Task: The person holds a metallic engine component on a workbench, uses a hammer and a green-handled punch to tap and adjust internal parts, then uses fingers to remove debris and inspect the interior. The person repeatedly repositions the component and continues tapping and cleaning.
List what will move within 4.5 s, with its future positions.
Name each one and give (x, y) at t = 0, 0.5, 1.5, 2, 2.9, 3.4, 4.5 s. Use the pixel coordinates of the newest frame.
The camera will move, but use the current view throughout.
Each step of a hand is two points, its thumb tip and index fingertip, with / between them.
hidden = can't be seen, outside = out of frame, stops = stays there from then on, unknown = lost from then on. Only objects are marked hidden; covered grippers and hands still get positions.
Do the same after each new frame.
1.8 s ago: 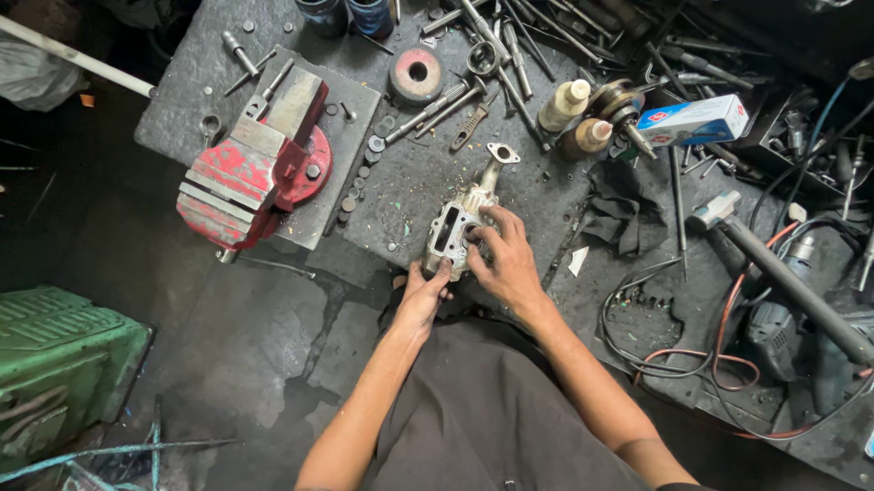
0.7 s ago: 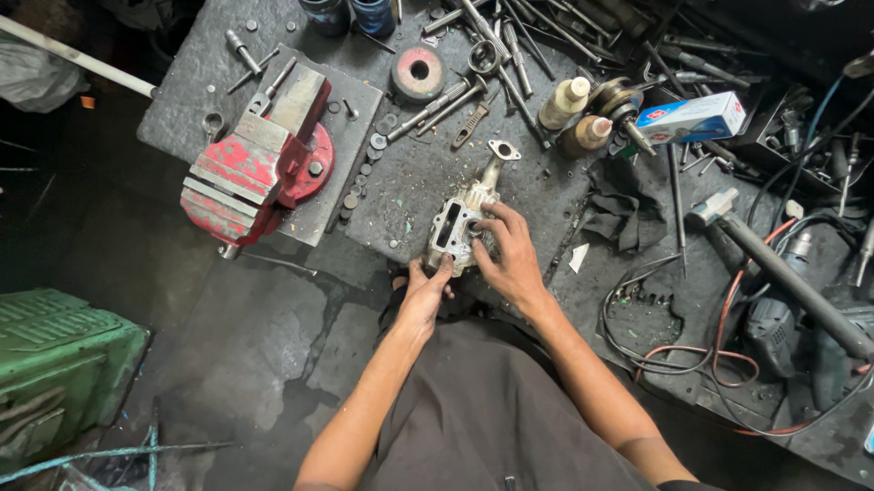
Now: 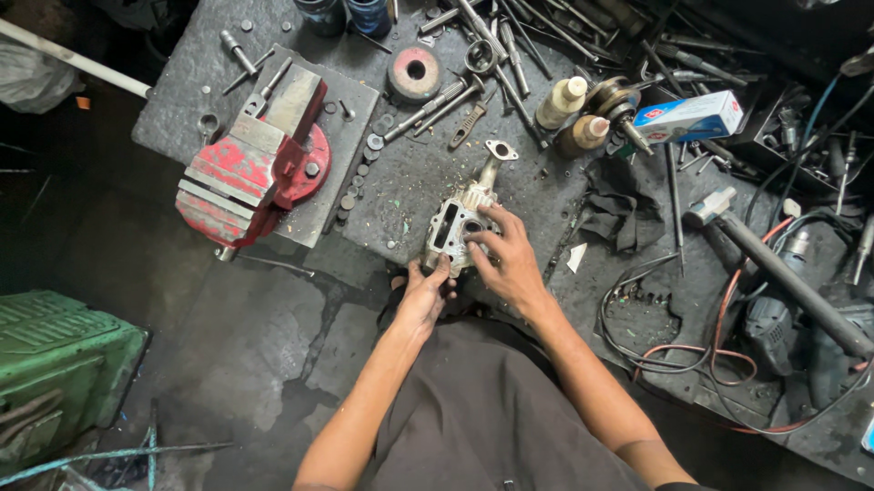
left hand: (447, 257)/(436, 256) (445, 257)/(437, 256) (445, 256)/(437, 253) (447, 255)/(437, 253) (447, 257)/(437, 251) (448, 261)/(437, 248) (318, 251)/(327, 244)
right hand: (470, 248)/(470, 235) (470, 249)/(472, 234) (471, 248)/(473, 234) (470, 247)/(474, 231) (458, 246)/(470, 225) (577, 175)/(586, 153) (419, 163)/(415, 149)

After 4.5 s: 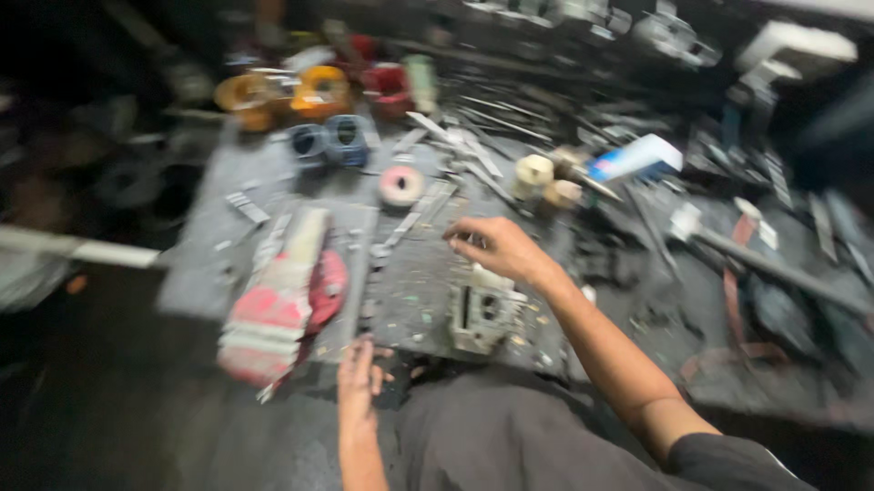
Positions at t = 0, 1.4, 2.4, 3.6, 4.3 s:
silver engine cylinder head: (485, 311) (485, 311) (485, 311) (475, 318) (488, 336)
dark cloth rag: (601, 252) (782, 339) (752, 298) stops
small silver metal socket: hidden (734, 264) (674, 264) hidden hidden
left hand: (368, 345)/(373, 337) (694, 336)/(723, 341) (678, 388)/(678, 361) (485, 236)/(498, 252) (402, 346)/(424, 339)
right hand: (455, 249)/(448, 238) (775, 352)/(774, 342) (635, 276)/(652, 277) (574, 299)/(571, 284) (595, 222)/(611, 214)

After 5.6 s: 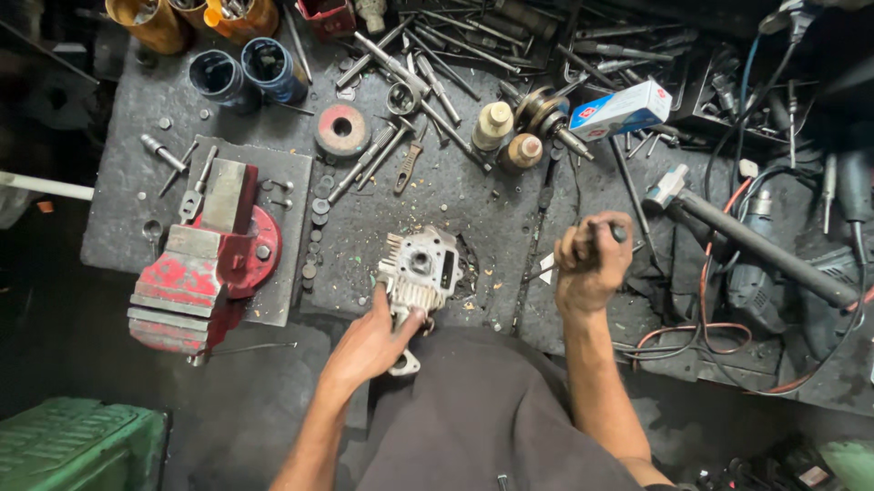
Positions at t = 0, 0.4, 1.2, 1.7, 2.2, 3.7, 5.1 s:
silver engine cylinder head: (419, 270) (421, 289) (402, 294) (410, 262) (424, 265) (396, 249) (396, 249)
steel hammer with dark handle: (737, 235) (737, 235) (737, 235) (737, 235) (737, 235) (591, 326) (496, 102)
green-handled punch: (584, 251) (559, 253) (550, 262) (529, 266) (533, 264) (390, 181) (419, 196)
left hand: (417, 314)/(373, 287) (401, 284)/(380, 255) (363, 346)/(354, 313) (389, 286)/(363, 262) (401, 272)/(373, 240) (398, 199)/(399, 182) (430, 218)/(435, 210)
right hand: (605, 228)/(599, 225) (547, 238)/(556, 221) (535, 246)/(543, 233) (516, 251)/(521, 241) (513, 255)/(519, 237) (592, 296)/(592, 304) (458, 92)/(465, 83)

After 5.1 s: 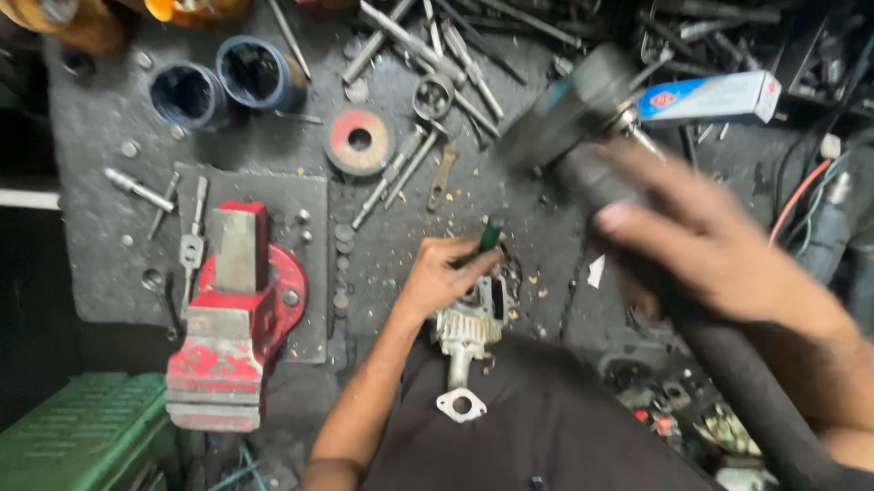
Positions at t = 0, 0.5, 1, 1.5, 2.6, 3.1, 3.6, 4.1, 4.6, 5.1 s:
silver engine cylinder head: (468, 307) (468, 307) (468, 307) (468, 307) (468, 307) (468, 307) (468, 307) (468, 307) (468, 307) (474, 332)
steel hammer with dark handle: (655, 245) (616, 286) (624, 298) (740, 319) (624, 335) (760, 307) (622, 366) (630, 307) (640, 317) (640, 317)
green-handled punch: (486, 243) (478, 244) (481, 250) (509, 262) (484, 251) (503, 261) (499, 286) (393, 205) (578, 261) (641, 364)
left hand: (496, 257)/(499, 243) (488, 254)/(491, 242) (487, 262)/(496, 239) (511, 280)/(514, 250) (485, 264)/(496, 244) (498, 279)/(505, 251) (494, 284)/(513, 264) (402, 230)/(389, 205) (525, 298)/(536, 261) (469, 392)/(429, 335)
right hand: (596, 218)/(583, 157) (571, 259)/(560, 210) (596, 274)/(590, 226) (753, 266)/(745, 225) (603, 322)/(599, 274) (692, 284)/(704, 234) (573, 338)/(557, 291) (608, 300)/(641, 262) (586, 274)/(585, 223) (692, 391)/(646, 313)

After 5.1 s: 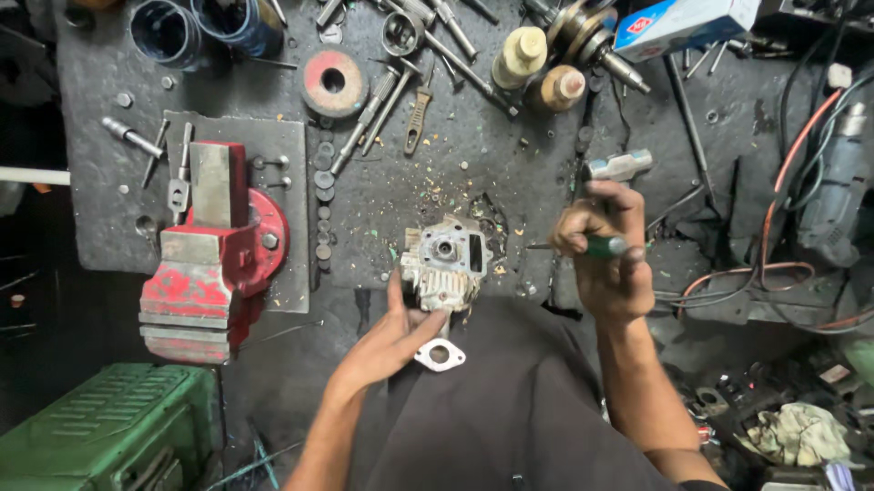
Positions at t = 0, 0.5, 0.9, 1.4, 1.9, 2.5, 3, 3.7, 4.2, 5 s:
silver engine cylinder head: (445, 265) (451, 310) (451, 306) (454, 314) (458, 313) (470, 289) (458, 313) (470, 293) (458, 306) (460, 310)
green-handled punch: (590, 245) (511, 298) (495, 285) (524, 268) (497, 289) (438, 331) (476, 319) (437, 354) (507, 318) (505, 324)
left hand: (441, 327)/(400, 265) (439, 371)/(395, 303) (447, 348)/(398, 302) (450, 358)/(398, 307) (466, 362)/(400, 294) (461, 363)/(402, 294) (461, 353)/(399, 288) (459, 361)/(402, 292) (464, 352)/(399, 291) (458, 356)/(400, 283)
right hand: (639, 260)/(596, 197) (556, 303)/(526, 277) (537, 285)/(501, 282) (597, 235)/(567, 246) (549, 309)/(533, 319) (447, 342)/(464, 332) (501, 353)/(519, 348) (457, 344)/(464, 334) (529, 359)/(532, 353) (416, 291)/(436, 286)

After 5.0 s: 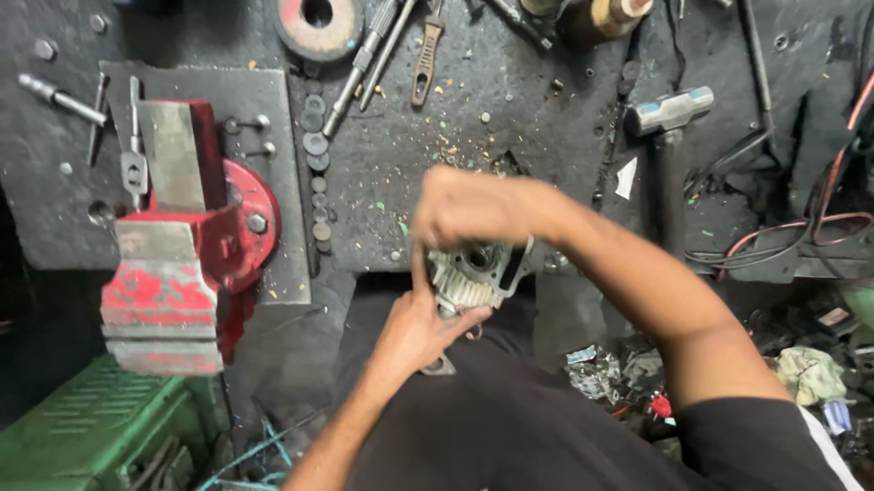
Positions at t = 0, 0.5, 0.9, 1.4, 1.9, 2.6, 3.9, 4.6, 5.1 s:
silver engine cylinder head: (478, 262) (487, 255) (463, 230) (510, 252) (504, 237) (519, 242) (529, 239) (521, 211) (532, 187)
green-handled punch: (541, 277) (540, 281) (523, 210) (541, 303) (610, 227) (548, 132) (528, 108) (678, 166) (820, 209)
left hand: (482, 313)/(408, 238) (490, 308)/(417, 233) (482, 290)/(407, 236) (491, 299)/(453, 213) (491, 279)/(439, 224) (502, 292)/(449, 234) (511, 284)/(473, 234) (496, 253)/(462, 195) (576, 207)/(519, 112)
right hand: (434, 248)/(456, 240) (596, 340)/(574, 339) (548, 224)/(562, 234) (576, 412)/(588, 376) (685, 308)/(662, 302) (603, 130)/(592, 182) (531, 67)/(532, 123) (755, 146)/(737, 171) (824, 205)/(830, 169)

